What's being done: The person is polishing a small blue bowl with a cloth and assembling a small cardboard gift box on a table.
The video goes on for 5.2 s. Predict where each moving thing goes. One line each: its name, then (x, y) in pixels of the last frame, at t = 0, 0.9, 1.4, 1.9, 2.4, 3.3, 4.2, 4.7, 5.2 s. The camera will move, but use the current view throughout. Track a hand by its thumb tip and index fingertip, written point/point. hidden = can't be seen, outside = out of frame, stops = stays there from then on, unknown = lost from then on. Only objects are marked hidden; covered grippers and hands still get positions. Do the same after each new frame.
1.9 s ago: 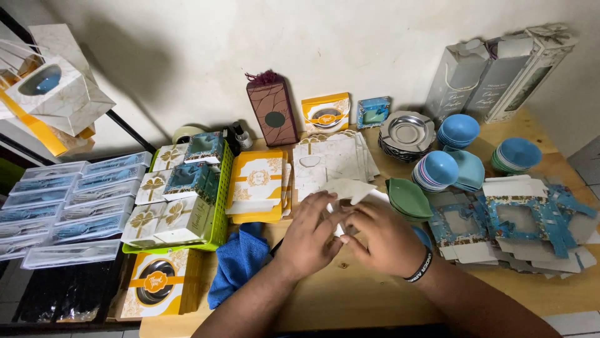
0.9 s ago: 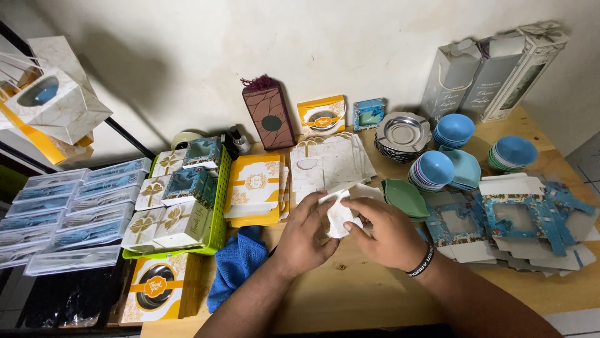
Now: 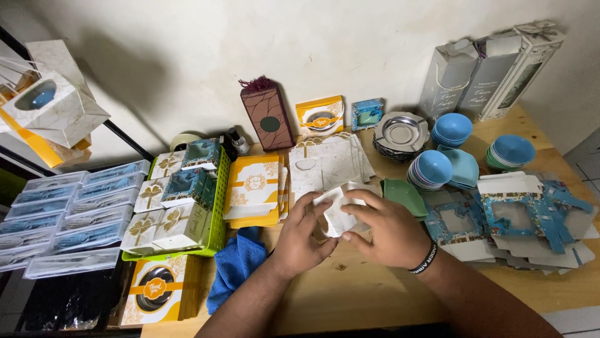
small white cardboard gift box: (341, 208) (337, 200) (340, 216) (345, 222) (348, 224) (341, 213) (355, 224) (345, 215) (343, 213)
left hand: (335, 235)/(332, 200) (333, 228)/(313, 190) (339, 241)/(339, 206) (348, 251)/(353, 222) (347, 250)/(351, 216) (346, 238)/(336, 200) (346, 253)/(345, 209) (338, 242)/(334, 205) (337, 241)/(332, 206)
right hand: (347, 231)/(344, 211) (368, 212)/(358, 196) (354, 218)/(350, 206) (348, 214)/(335, 227) (350, 218)/(345, 228) (358, 212)/(355, 190) (373, 214)/(351, 198) (359, 230)/(360, 227) (364, 230)/(350, 209)

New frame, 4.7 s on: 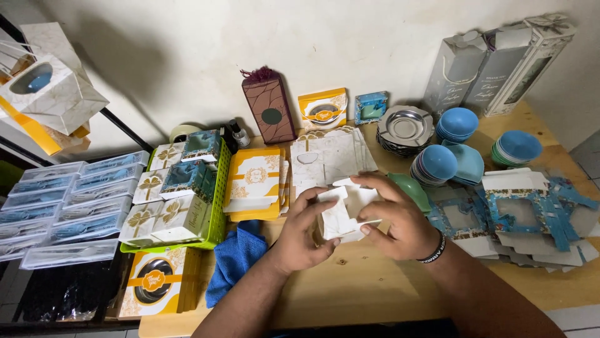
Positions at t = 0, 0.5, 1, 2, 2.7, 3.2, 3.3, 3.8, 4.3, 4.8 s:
right hand: (361, 225)/(362, 222) (366, 225)/(352, 204) (372, 202)/(358, 190) (360, 211)/(368, 210) (357, 207)/(357, 214) (350, 215)/(360, 213) (349, 214)/(359, 213) (346, 218)/(356, 212) (353, 212)/(362, 214) (352, 207)/(348, 205)

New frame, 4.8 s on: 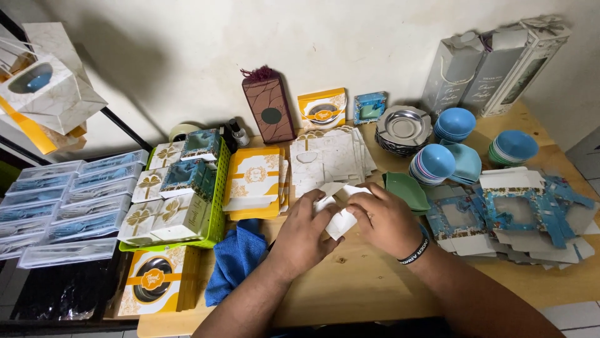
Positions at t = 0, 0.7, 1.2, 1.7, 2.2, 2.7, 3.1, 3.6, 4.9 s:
small white cardboard gift box: (340, 207) (345, 209) (346, 214) (350, 232) (341, 246) (344, 244) (345, 242) (345, 232) (326, 198)
left hand: (338, 238)/(339, 206) (341, 242)/(339, 202) (338, 242)/(335, 194) (335, 253)/(341, 202) (330, 250)/(333, 200) (333, 247)/(335, 203) (335, 247)/(339, 206) (335, 242)/(335, 202) (295, 194)/(320, 191)
right hand: (352, 206)/(349, 203) (358, 201)/(352, 178) (369, 200)/(356, 183) (373, 195)/(354, 196) (363, 217)/(352, 213) (365, 219)/(354, 231) (362, 224)/(358, 233) (358, 225)/(348, 221) (388, 208)/(374, 198)

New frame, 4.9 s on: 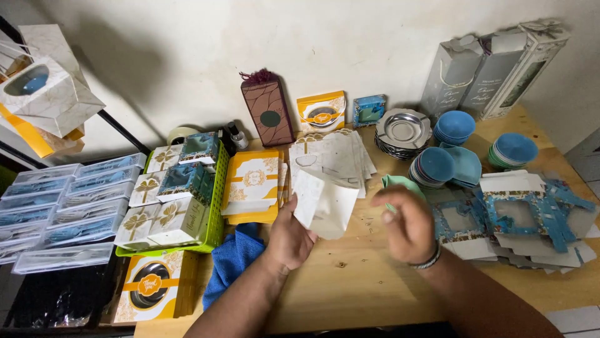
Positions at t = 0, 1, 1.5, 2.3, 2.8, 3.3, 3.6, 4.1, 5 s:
small white cardboard gift box: (324, 201) (366, 231) (326, 205) (341, 218) (343, 225) (338, 222) (338, 221) (340, 229) (341, 211)
left hand: (293, 197)/(319, 194) (340, 240)/(340, 206) (310, 216)/(305, 181) (343, 246)/(331, 200) (345, 250)/(331, 204) (342, 247)/(326, 198) (342, 246)/(324, 198) (331, 235)/(318, 193) (339, 241)/(317, 190)
right hand: (387, 212)/(373, 201) (345, 215)/(334, 214) (359, 220)/(350, 228) (353, 225)/(350, 212) (350, 227)/(348, 217) (349, 225)/(334, 210) (352, 231)/(330, 207) (355, 231)/(338, 208) (356, 241)/(356, 171)

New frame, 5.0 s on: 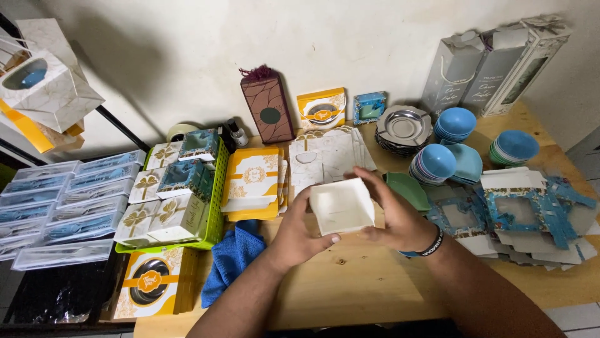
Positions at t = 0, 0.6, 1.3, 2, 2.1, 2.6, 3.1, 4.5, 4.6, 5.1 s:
small blue bowl: (409, 253) (409, 253) (409, 253) (418, 270) (408, 284) outside outside outside outside outside
left hand: (339, 238)/(317, 186) (345, 243)/(311, 181) (338, 235)/(325, 216) (326, 244)/(330, 236) (338, 266)/(339, 257) outside/(351, 293) (360, 337)/(336, 293) outside/(377, 309) outside/(366, 287) outside/(321, 282)
right hand: (356, 238)/(356, 167) (360, 207)/(349, 169) (413, 181)/(408, 166) (414, 269)/(407, 263) (406, 280)/(399, 272) outside outside (375, 304)/(365, 292) (374, 306)/(364, 295) (342, 305)/(337, 297)

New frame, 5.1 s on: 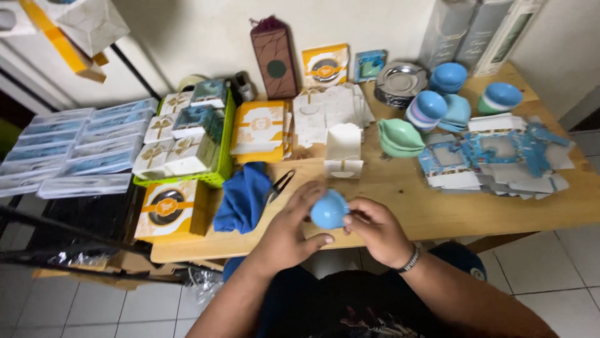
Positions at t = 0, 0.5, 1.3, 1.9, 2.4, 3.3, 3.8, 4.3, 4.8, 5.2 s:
small blue bowl: (329, 209) (235, 213) (258, 204) (335, 223) (331, 217) (332, 236) (323, 225) (316, 212) (272, 203) (286, 237)
blue cloth: (243, 198) (244, 183) (287, 178) (354, 236) (347, 216) (338, 215) (345, 218) (356, 213) (325, 218) (252, 189)
left hand: (335, 236)/(326, 190) (214, 216)/(238, 197) (243, 210)/(264, 191) (349, 246)/(330, 201) (335, 219)/(322, 186) (335, 233)/(329, 223) (301, 207)/(332, 214) (292, 203)/(322, 196) (255, 206)/(271, 189) (264, 242)/(291, 219)
right hand: (343, 217)/(339, 213) (254, 195)/(248, 169) (293, 186)/(287, 153) (358, 214)/(337, 200) (343, 260)/(332, 245) (349, 226)/(336, 203) (331, 258)/(315, 227) (361, 221)/(377, 194) (328, 225)/(327, 208) (277, 178)/(274, 160)

